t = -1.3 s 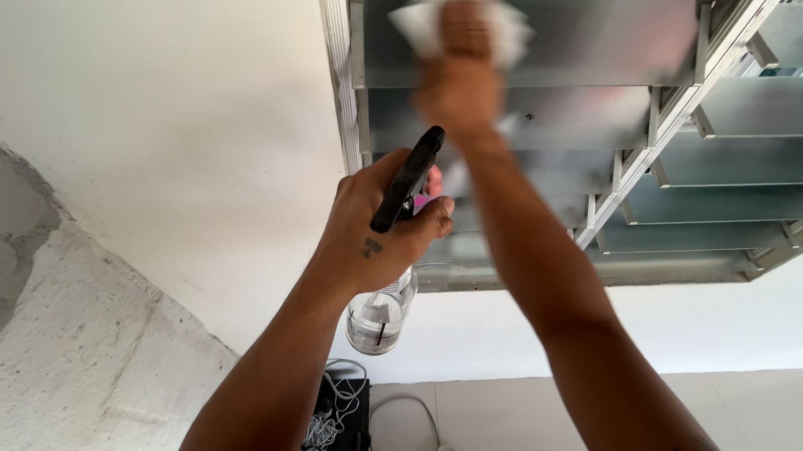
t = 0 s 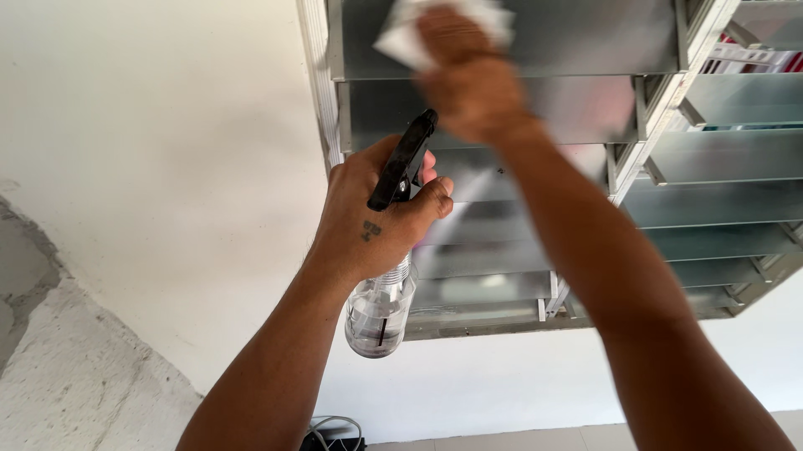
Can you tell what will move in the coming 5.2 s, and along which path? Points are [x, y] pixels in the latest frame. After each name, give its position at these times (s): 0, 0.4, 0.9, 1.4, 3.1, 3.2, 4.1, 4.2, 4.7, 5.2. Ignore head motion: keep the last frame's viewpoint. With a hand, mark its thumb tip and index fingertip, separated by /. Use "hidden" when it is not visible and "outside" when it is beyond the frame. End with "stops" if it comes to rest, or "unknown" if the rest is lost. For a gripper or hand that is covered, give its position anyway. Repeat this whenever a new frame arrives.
clear spray bottle with black trigger: [390, 248] [411, 245] [427, 243] [427, 242] [385, 266] [394, 267] [542, 271] [559, 263] [630, 244] [607, 228]
white paper towel: [442, 30] [559, 28] [554, 123] [435, 57] hidden hidden [684, 101] [638, 121] [615, 116] [602, 100]
glass louvre window slats: [728, 169] [728, 169] [728, 169] [728, 169] [728, 169] [728, 169] [690, 175] [686, 174] [744, 150] [707, 146]
left hand: [445, 185]/[429, 179] [471, 185]/[454, 178] [489, 180]/[472, 183] [495, 179]/[480, 176] [429, 201]/[414, 199] [442, 204]/[427, 202] [599, 225]/[587, 222] [616, 216]/[603, 215] [681, 194]/[660, 194] [657, 178]/[638, 179]
right hand: [430, 74]/[433, 23] [523, 63]/[526, 45] [581, 133]/[593, 107] [542, 67]/[472, 42] unknown

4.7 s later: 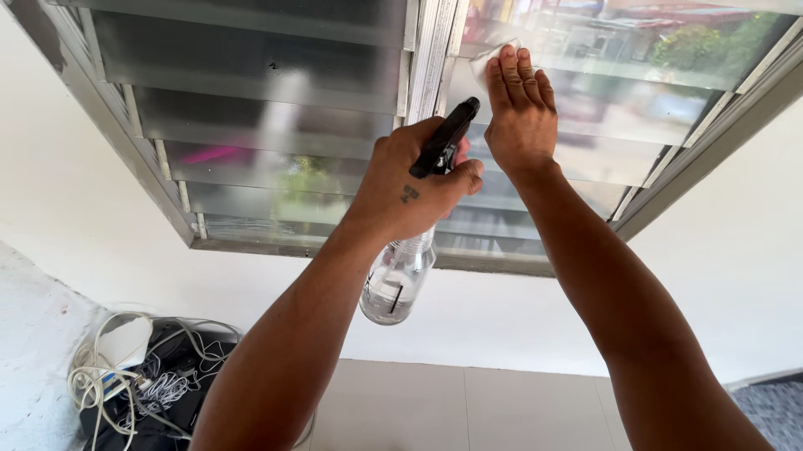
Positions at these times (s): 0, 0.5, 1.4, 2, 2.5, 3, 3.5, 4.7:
clear spray bottle with black trigger: [414, 223] [388, 200] [352, 163] [419, 146] [416, 152] [369, 169] [353, 168] [358, 186]
white paper towel: [493, 63] [482, 39] outside outside [770, 0] [709, 13] [653, 32] [644, 87]
glass louvre window slats: [571, 125] [537, 114] stops
left hand: [479, 171]/[460, 166] [452, 146]/[435, 144] [416, 111]/[404, 106] [494, 96]/[478, 91] [485, 104]/[473, 96] [421, 140]/[417, 115] [386, 145]/[397, 117] [399, 169]/[411, 142]
right hand: [510, 96]/[495, 60] outside [490, 39]/outside [543, 34]/outside outside outside [647, 58]/[683, 18] [603, 105]/[642, 71]

